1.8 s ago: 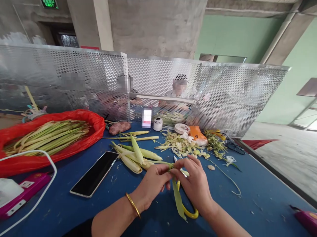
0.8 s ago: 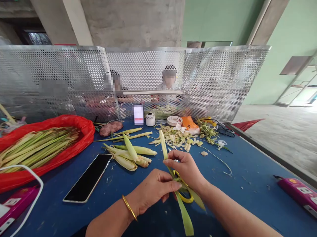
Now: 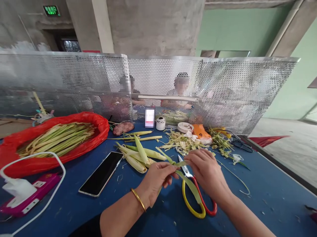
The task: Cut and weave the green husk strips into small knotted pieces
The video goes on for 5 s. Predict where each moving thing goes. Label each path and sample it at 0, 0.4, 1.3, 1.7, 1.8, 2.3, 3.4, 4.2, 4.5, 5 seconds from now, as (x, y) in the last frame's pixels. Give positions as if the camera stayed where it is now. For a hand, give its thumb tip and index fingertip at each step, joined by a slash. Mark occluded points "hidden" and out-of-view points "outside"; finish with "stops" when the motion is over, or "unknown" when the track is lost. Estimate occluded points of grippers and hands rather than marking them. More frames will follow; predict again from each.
knotted green husk strip: (176, 167) (171, 158) (174, 162) (174, 161) (174, 161) (175, 161) (173, 162) (180, 175) (182, 178) (188, 190)
left hand: (181, 165)/(181, 171) (178, 161)/(180, 160) (175, 161)/(177, 161) (177, 161)/(179, 163) (176, 161)/(179, 163) (177, 162)/(179, 163) (176, 162)/(174, 163) (184, 170)/(179, 177) (186, 178)/(183, 185) (198, 196)/(195, 212)
right hand: (190, 159)/(187, 161) (172, 177)/(172, 181) unknown

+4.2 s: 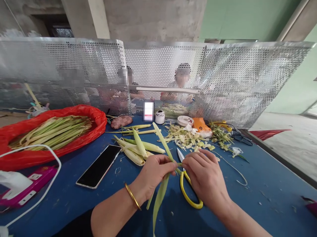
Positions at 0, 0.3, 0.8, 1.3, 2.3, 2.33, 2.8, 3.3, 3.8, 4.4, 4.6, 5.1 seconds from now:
knotted green husk strip: (176, 168) (178, 171) (184, 183) (183, 171) (179, 158) (179, 158) (176, 160) (174, 159) (175, 159) (178, 165) stops
left hand: (181, 163)/(176, 170) (183, 171)/(179, 178) (194, 189)/(190, 204) (183, 162)/(181, 175) (182, 161)/(184, 155) (182, 162)/(185, 157) (180, 162)/(180, 162) (178, 159)/(174, 155) (176, 154)/(179, 154) (182, 159)/(178, 170) (183, 159)/(179, 173) (178, 155)/(176, 168)
right hand: (185, 162)/(183, 168) (182, 160)/(180, 166) (179, 164)/(185, 172) (185, 160)/(188, 168) (173, 173)/(171, 178) (172, 172)/(171, 178) (174, 174)/(178, 188) (172, 179)/(178, 193) (182, 164)/(184, 169) (184, 165)/(182, 173) (184, 166)/(183, 174) (186, 166)/(186, 175)

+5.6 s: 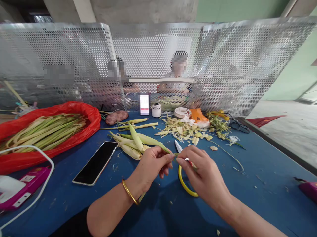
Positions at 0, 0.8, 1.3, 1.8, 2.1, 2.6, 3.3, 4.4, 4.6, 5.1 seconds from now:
knotted green husk strip: (175, 156) (176, 163) (181, 166) (182, 175) (184, 176) (174, 152) (172, 156) (176, 154) (175, 155) (175, 152)
left hand: (177, 154)/(172, 158) (175, 163)/(174, 165) (182, 161)/(179, 174) (188, 176)/(184, 188) (188, 173)/(187, 187) (179, 155)/(179, 148) (178, 157)/(178, 153) (179, 157)/(176, 153) (178, 155)/(175, 151) (179, 155)/(175, 150)
right hand: (182, 157)/(180, 162) (184, 158)/(180, 166) (182, 152)/(177, 158) (177, 159)/(182, 165) (180, 154)/(180, 160) (169, 168)/(166, 171) (170, 170)/(177, 183) (169, 169)/(174, 182) (169, 170)/(175, 184) (171, 168)/(174, 179)

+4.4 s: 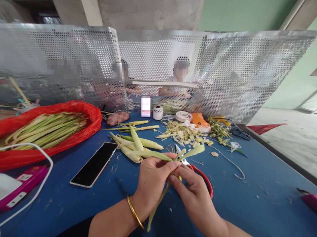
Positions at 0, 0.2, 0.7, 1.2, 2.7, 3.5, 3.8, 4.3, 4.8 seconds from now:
knotted green husk strip: (178, 159) (177, 160) (177, 157) (176, 159) (178, 167) (179, 166) (180, 166) (180, 166) (179, 170)
left hand: (181, 162)/(177, 158) (180, 160)/(177, 156) (181, 160)/(177, 154) (176, 152)/(179, 155) (181, 167)/(177, 171) (181, 167)/(173, 175) (184, 168)/(177, 175) (184, 166)/(176, 175) (183, 165)/(179, 180)
right hand: (170, 174)/(175, 188) (170, 176)/(176, 191) (172, 173)/(175, 185) (186, 160)/(182, 161) (189, 161)/(183, 167) (188, 161)/(181, 164) (189, 160)/(181, 161) (189, 161)/(182, 161) (180, 161)/(174, 169)

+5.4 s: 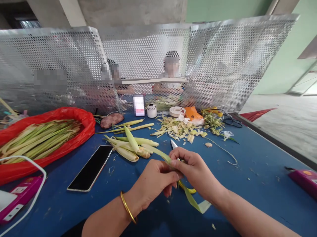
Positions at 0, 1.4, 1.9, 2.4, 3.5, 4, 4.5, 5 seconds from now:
knotted green husk strip: (177, 171) (168, 158) (166, 155) (161, 148) (161, 147) (163, 152) (163, 151) (179, 187)
left hand: (182, 173)/(176, 185) (171, 156)/(168, 163) (168, 151)/(166, 157) (160, 143)/(163, 148) (159, 143)/(162, 147) (166, 152)/(162, 149) (165, 151)/(166, 150) (188, 196)/(187, 208)
right hand: (169, 161)/(175, 166) (180, 148)/(179, 152) (172, 161)/(182, 173) (173, 157)/(181, 169) (173, 166)/(169, 164) (156, 176)/(168, 189) (161, 200)/(166, 208) (166, 170)/(176, 177)

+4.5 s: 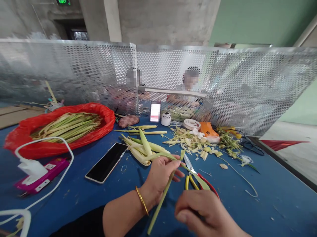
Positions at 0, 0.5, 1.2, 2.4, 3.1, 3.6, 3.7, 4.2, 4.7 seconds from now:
knotted green husk strip: (179, 160) (194, 201) (172, 165) (188, 173) (182, 165) (180, 166) (184, 168) (193, 174) (184, 164)
left hand: (183, 161)/(182, 160) (203, 213)/(201, 226) (176, 156)/(179, 159) (192, 167)/(190, 168) (186, 165)/(182, 158) (186, 167)/(184, 160) (189, 170)/(188, 164) (197, 178)/(190, 173) (187, 166)/(183, 167)
right hand: (178, 208)/(180, 218) (183, 180)/(191, 190) (183, 193)/(173, 185) (191, 164)/(195, 173) (189, 164)/(192, 173) (188, 182)/(181, 182) (192, 179)/(185, 180) (194, 163)/(198, 172) (189, 170)/(189, 172)

